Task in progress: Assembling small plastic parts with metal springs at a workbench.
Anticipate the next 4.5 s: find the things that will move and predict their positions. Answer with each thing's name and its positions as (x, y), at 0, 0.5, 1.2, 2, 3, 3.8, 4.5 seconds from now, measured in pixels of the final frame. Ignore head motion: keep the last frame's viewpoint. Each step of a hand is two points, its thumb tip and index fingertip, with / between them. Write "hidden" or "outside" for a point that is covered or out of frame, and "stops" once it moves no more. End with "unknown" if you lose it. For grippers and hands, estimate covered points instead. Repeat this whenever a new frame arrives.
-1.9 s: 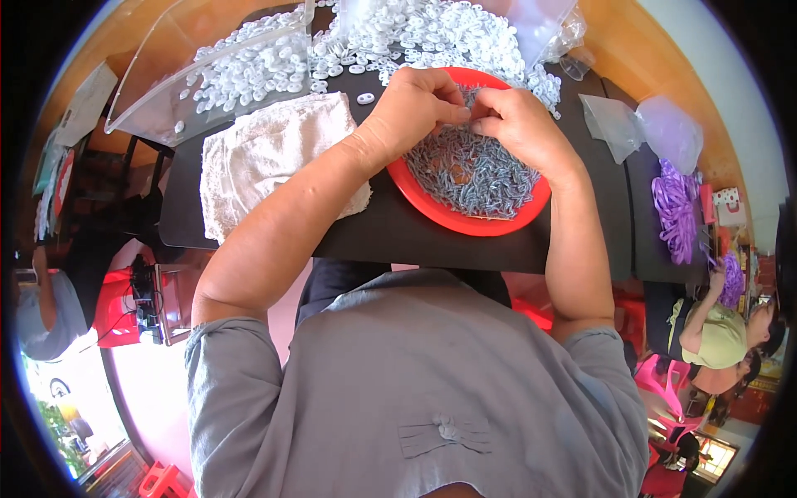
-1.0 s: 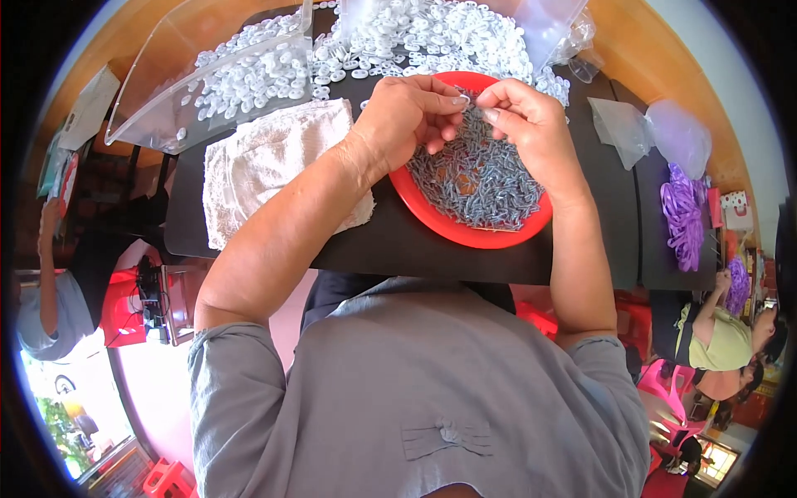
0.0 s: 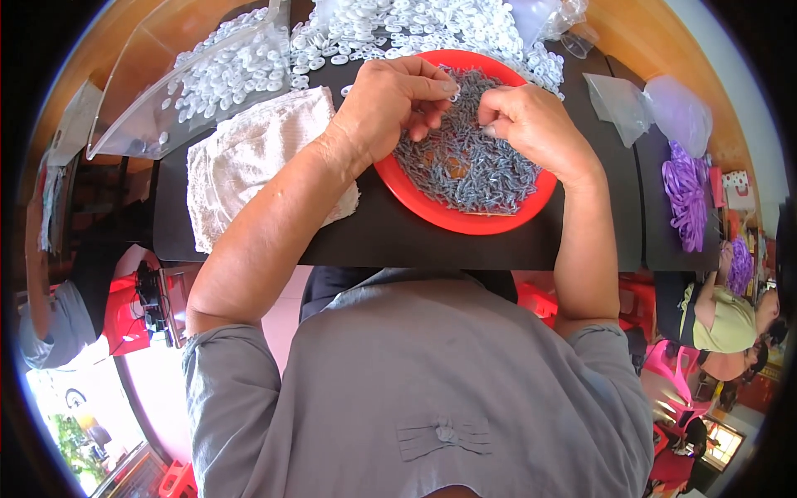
right hand: (497, 126)/(493, 118) (473, 99)/(473, 97) (480, 92)/(466, 80) (482, 87)/(469, 70) (481, 87)/(476, 75) (472, 81)/(471, 69) (469, 85)/(467, 78)

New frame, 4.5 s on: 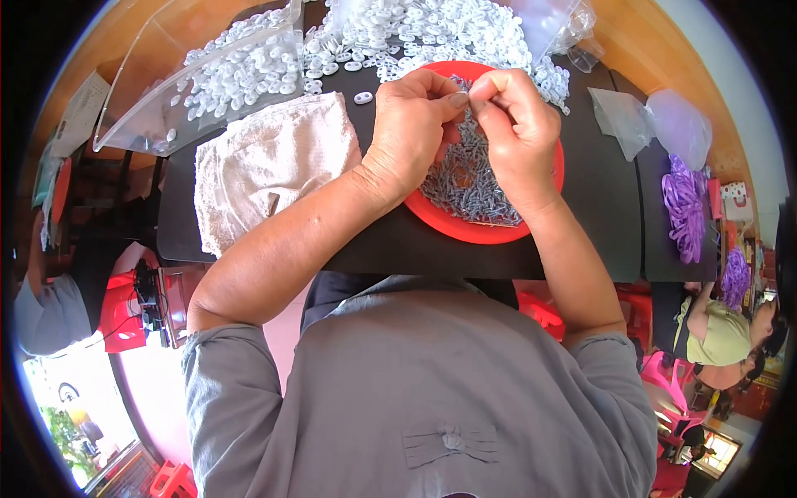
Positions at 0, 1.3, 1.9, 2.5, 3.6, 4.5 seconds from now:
white plastic ring base: (468, 98) hidden hidden hidden (449, 68) (471, 90)
white oval two-hole plastic cap: (362, 97) (362, 97) (357, 100) (363, 97) hidden (483, 92)
left hand: (463, 96)/(461, 102) (475, 106)/(473, 114) (492, 142)/(495, 144) (492, 132)/(499, 124) (436, 68)/(441, 74) (463, 88)/(468, 100)
right hand: (480, 98)/(480, 91) (494, 103)/(490, 96) (377, 84)/(373, 73) (375, 97)/(367, 87) (426, 126)/(422, 116) (489, 89)/(484, 91)

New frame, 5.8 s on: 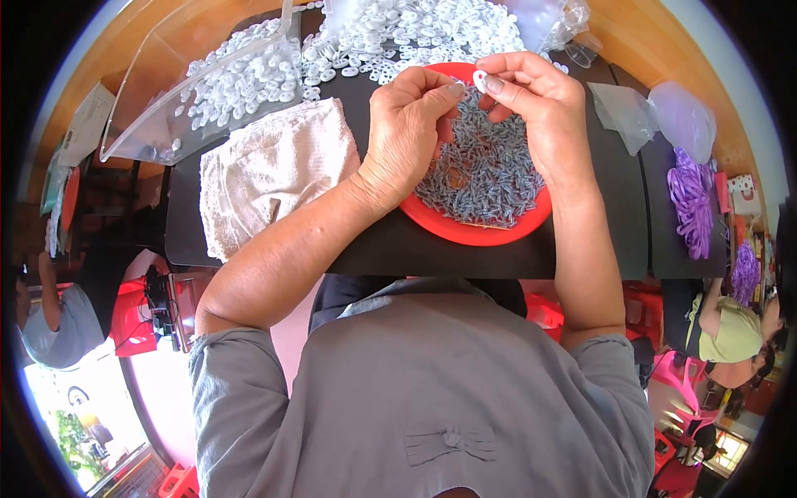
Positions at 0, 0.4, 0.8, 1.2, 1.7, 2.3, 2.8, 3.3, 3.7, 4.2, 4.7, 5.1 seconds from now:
white plastic ring base: (462, 87) (460, 84) (461, 86) (470, 92) (471, 102) (463, 105) hidden hidden hidden hidden hidden hidden
white oval two-hole plastic cap: (481, 81) (480, 79) (470, 81) (478, 85) (475, 96) (463, 102) hidden hidden hidden hidden hidden hidden
small metal spring: hidden hidden hidden hidden hidden hidden hidden hidden hidden hidden (475, 125) (475, 108)
left hand: (458, 88)/(459, 98) (457, 87)/(456, 97) (458, 85)/(457, 96) (483, 98)/(475, 82) (490, 116)/(483, 91) (486, 113)/(475, 95) outside (427, 249)/(430, 217) (461, 219)/(459, 201) (399, 72)/(397, 68) (397, 82)/(386, 77) (432, 71)/(431, 78)
right hand: (489, 81)/(479, 68) (488, 80)/(480, 69) (484, 80)/(473, 73) (497, 75)/(480, 85) (488, 86)/(479, 110) (484, 94)/(476, 124) (594, 296)/(558, 286) outside outside (456, 271)/(466, 255) (481, 129)/(480, 121) (484, 111)/(480, 106)

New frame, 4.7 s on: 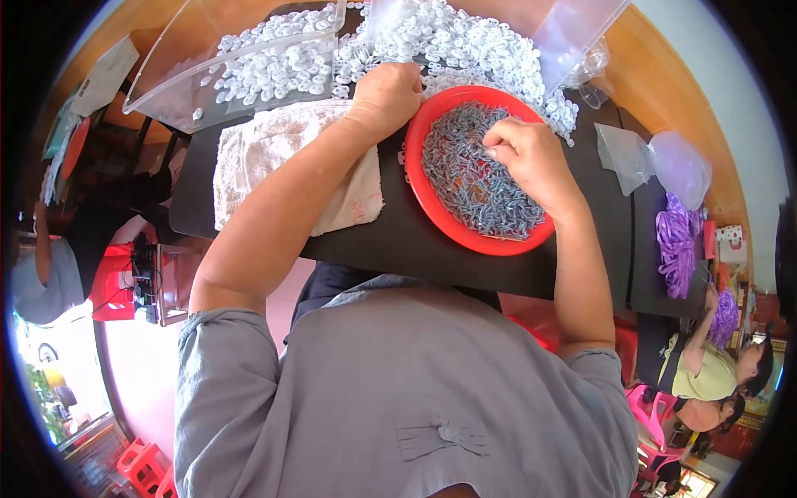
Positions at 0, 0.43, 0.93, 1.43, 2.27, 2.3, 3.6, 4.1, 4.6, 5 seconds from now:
white plastic ring base: hidden (464, 96) (484, 115) (483, 117) (486, 127) (486, 128) (487, 123) (479, 127) (468, 121) (471, 125)
small metal spring: (487, 148) (491, 133) (487, 114) (488, 117) hidden hidden hidden hidden hidden hidden
left hand: (422, 96)/(412, 89) (460, 93)/(457, 99) (478, 114)/(479, 118) (477, 114)/(476, 121) (483, 123)/(480, 128) (483, 123)/(481, 130) (481, 123)/(476, 129) (474, 127)/(470, 131) stops
right hand: (492, 152)/(493, 145) (499, 138)/(497, 132) (495, 121)/(493, 111) (502, 124)/(497, 109) (501, 123)/(495, 106) (501, 122)/(496, 106) (503, 126)/(500, 117) (498, 132)/(492, 127) (504, 125)/(502, 111) (532, 90)/(534, 79)

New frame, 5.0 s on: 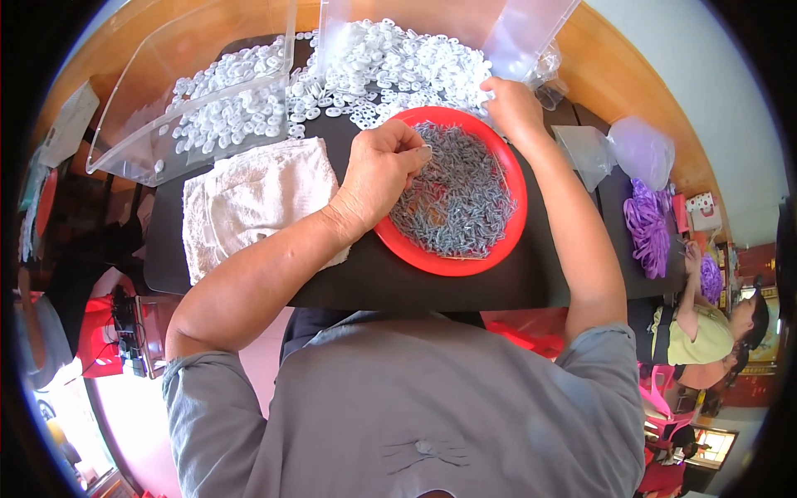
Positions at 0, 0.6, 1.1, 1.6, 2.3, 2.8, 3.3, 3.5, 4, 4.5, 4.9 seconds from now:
white plastic ring base: (428, 149) (433, 151) (432, 151) (402, 105) (408, 109) (423, 123) (427, 129) (426, 129) (428, 131) (433, 128) (442, 132)
white oval two-hole plastic cap: hidden hidden hidden hidden (420, 138) (443, 129) (441, 135) (440, 132) (435, 134) (437, 130) (447, 129)
left hand: (428, 150)/(424, 155) (432, 157)/(425, 162) (430, 157)/(424, 161) (391, 106)/(397, 110) (400, 108)/(405, 114) (418, 122)/(417, 132) (423, 128)/(422, 137) (423, 127)/(420, 138) (430, 133)/(425, 144) (422, 126)/(423, 140) (440, 140)/(430, 140)
right hand: (487, 101)/(487, 89) (481, 107)/(474, 95) (480, 101)/(474, 92) (407, 170)/(403, 166) (421, 144)/(415, 140) (453, 126)/(442, 132) (447, 130)/(439, 137) (445, 128)/(437, 137) (442, 129)/(438, 140) (449, 125)/(439, 138) (459, 125)/(449, 136)

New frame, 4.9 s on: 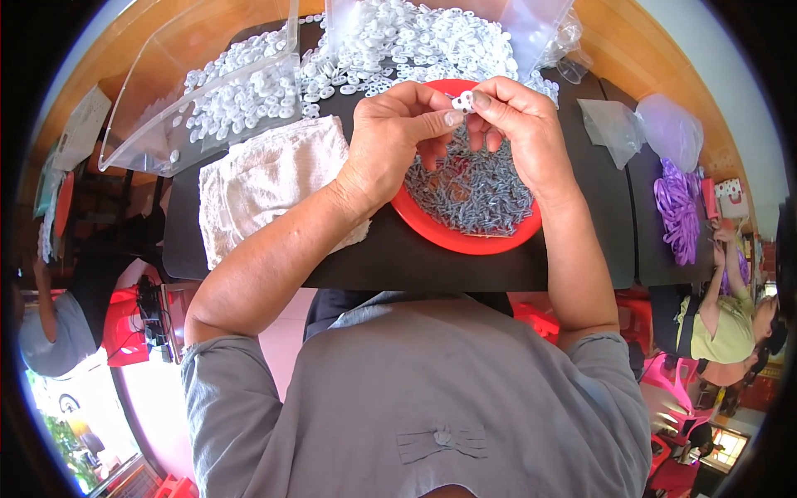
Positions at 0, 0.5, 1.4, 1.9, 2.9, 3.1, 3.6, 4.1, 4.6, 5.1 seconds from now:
white plastic ring base: (460, 105) (458, 116) (452, 124) (450, 115) (446, 125) (431, 80) hidden hidden hidden hidden
white oval two-hole plastic cap: (464, 101) (462, 113) (452, 122) (450, 113) (446, 123) (432, 79) hidden hidden hidden hidden
left hand: (458, 113)/(448, 113) (467, 131)/(459, 105) (468, 139)/(455, 118) (465, 131)/(449, 112) (460, 137)/(445, 122) (442, 90)/(426, 76) (257, 16)/(244, 6) (431, 121)/(421, 116) (422, 109)/(414, 106) (440, 119)/(436, 115)
right hand: (476, 96)/(467, 108) (473, 101)/(469, 128) (465, 110)/(457, 140) (467, 105)/(456, 133) (459, 108)/(456, 136) (491, 88)/(487, 93) (536, 119)/(540, 98) (483, 79)/(483, 77) (478, 94)/(474, 74) (471, 125)/(466, 121)

